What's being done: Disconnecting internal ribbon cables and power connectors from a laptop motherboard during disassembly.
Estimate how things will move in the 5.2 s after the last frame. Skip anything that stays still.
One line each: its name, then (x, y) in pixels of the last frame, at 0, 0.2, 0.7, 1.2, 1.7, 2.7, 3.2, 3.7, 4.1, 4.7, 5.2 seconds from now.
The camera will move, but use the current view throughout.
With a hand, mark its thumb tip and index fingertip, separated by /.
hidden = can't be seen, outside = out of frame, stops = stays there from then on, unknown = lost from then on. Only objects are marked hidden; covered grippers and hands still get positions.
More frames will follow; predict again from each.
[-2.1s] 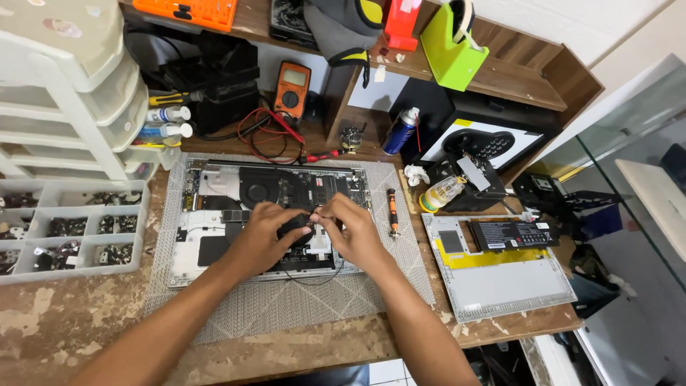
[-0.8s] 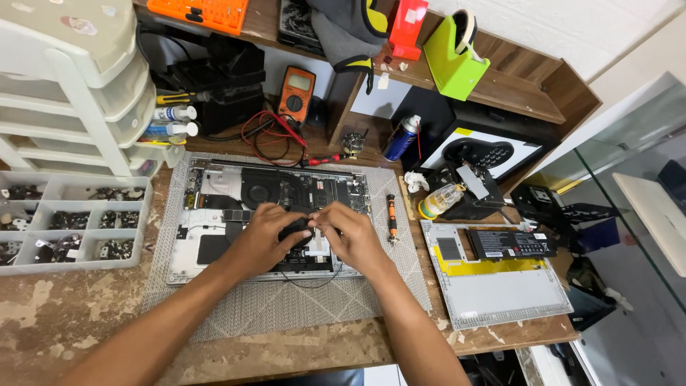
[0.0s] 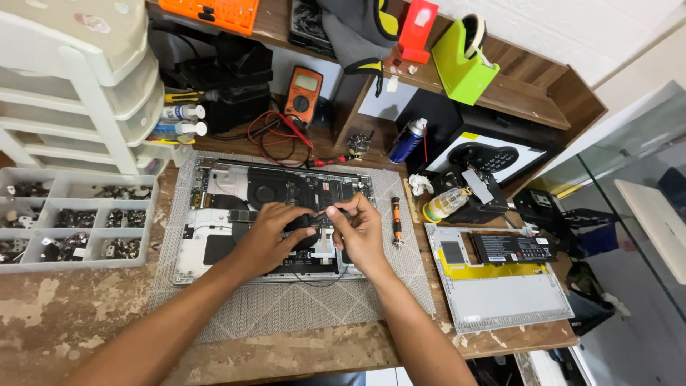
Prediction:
right hand: (334, 211)/(340, 211) (332, 213)/(339, 215) (333, 211)/(341, 211) (316, 218)/(323, 220) (331, 214)/(337, 214) (337, 208)/(342, 210) (328, 214)/(335, 213) (329, 216)/(336, 216) (326, 214)/(328, 218) (324, 218)/(329, 219) (312, 224)/(318, 225)

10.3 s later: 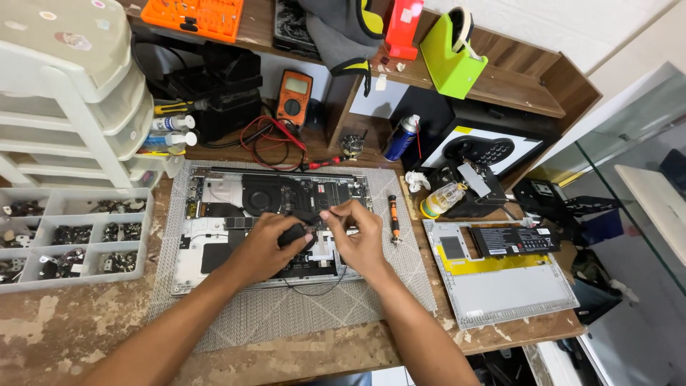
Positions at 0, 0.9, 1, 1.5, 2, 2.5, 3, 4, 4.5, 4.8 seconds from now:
right hand: (326, 214)/(331, 216) (320, 220)/(329, 221) (321, 220)/(329, 221) (325, 214)/(333, 216) (320, 218)/(327, 219) (327, 215)/(335, 218) (314, 220)/(320, 225) (317, 219)/(323, 223) (321, 216)/(328, 221) (314, 220)/(320, 225)

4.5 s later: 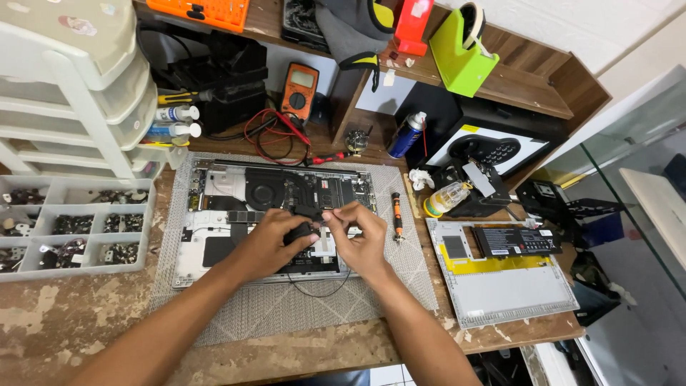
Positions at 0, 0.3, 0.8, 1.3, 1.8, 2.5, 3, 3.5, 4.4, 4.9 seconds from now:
short strip of black tape: hidden hidden (349, 202) (370, 200) (381, 194) (396, 186) (397, 176) (389, 192) stops
right hand: (325, 213)/(333, 217) (318, 216)/(325, 221) (340, 201)/(341, 200) (364, 205)/(363, 203) (376, 202)/(376, 195) (398, 195)/(393, 182) (393, 187)/(399, 182) (388, 185)/(394, 183) (331, 220)/(315, 211) (326, 218)/(319, 215)

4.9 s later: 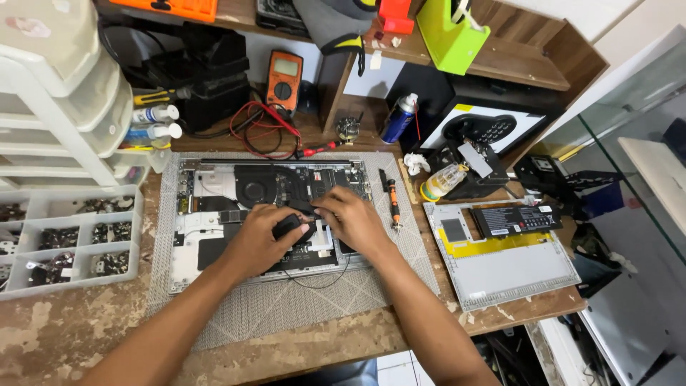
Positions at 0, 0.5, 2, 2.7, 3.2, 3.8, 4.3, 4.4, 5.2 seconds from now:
small black laptop speaker with thin wire: (286, 225) (284, 225) (292, 234) (295, 239) (297, 238) (289, 237) stops
left hand: (304, 230)/(304, 221) (305, 228)/(305, 220) (302, 238)/(299, 240) (300, 246)/(305, 242) (300, 246)/(303, 240) (302, 242)/(299, 242) (298, 244)/(295, 242) (299, 243)/(294, 242) (300, 244)/(291, 238)
right hand: (322, 211)/(314, 208) (308, 219)/(305, 215) (304, 231)/(305, 228) (312, 240)/(305, 241) (311, 238)/(309, 239) (302, 236)/(302, 234) (297, 231)/(299, 228) stops

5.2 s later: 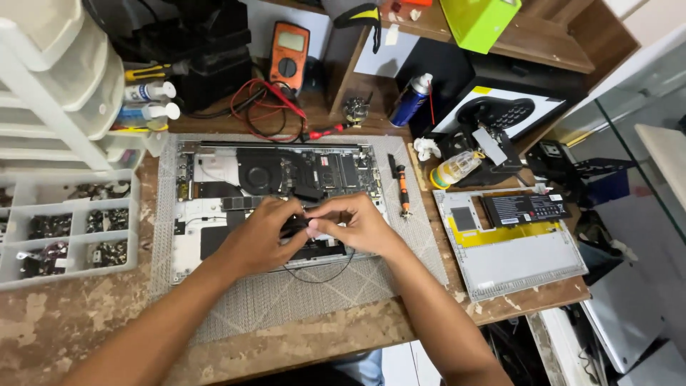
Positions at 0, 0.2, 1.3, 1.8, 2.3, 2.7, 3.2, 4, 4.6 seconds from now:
left hand: (308, 234)/(298, 228) (300, 230)/(298, 224) (308, 231)/(295, 231) (308, 228)/(293, 235) (306, 229)/(293, 237) (304, 231)/(291, 238) (302, 231)/(294, 236) (311, 223)/(301, 237) (312, 229)/(296, 244)
right hand: (310, 224)/(304, 217) (308, 223)/(305, 219) (315, 223)/(306, 218) (314, 221)/(305, 217) (312, 220)/(304, 221) (315, 219)/(304, 221) (316, 221)/(305, 222) (314, 210)/(305, 215) (311, 216)/(305, 216)

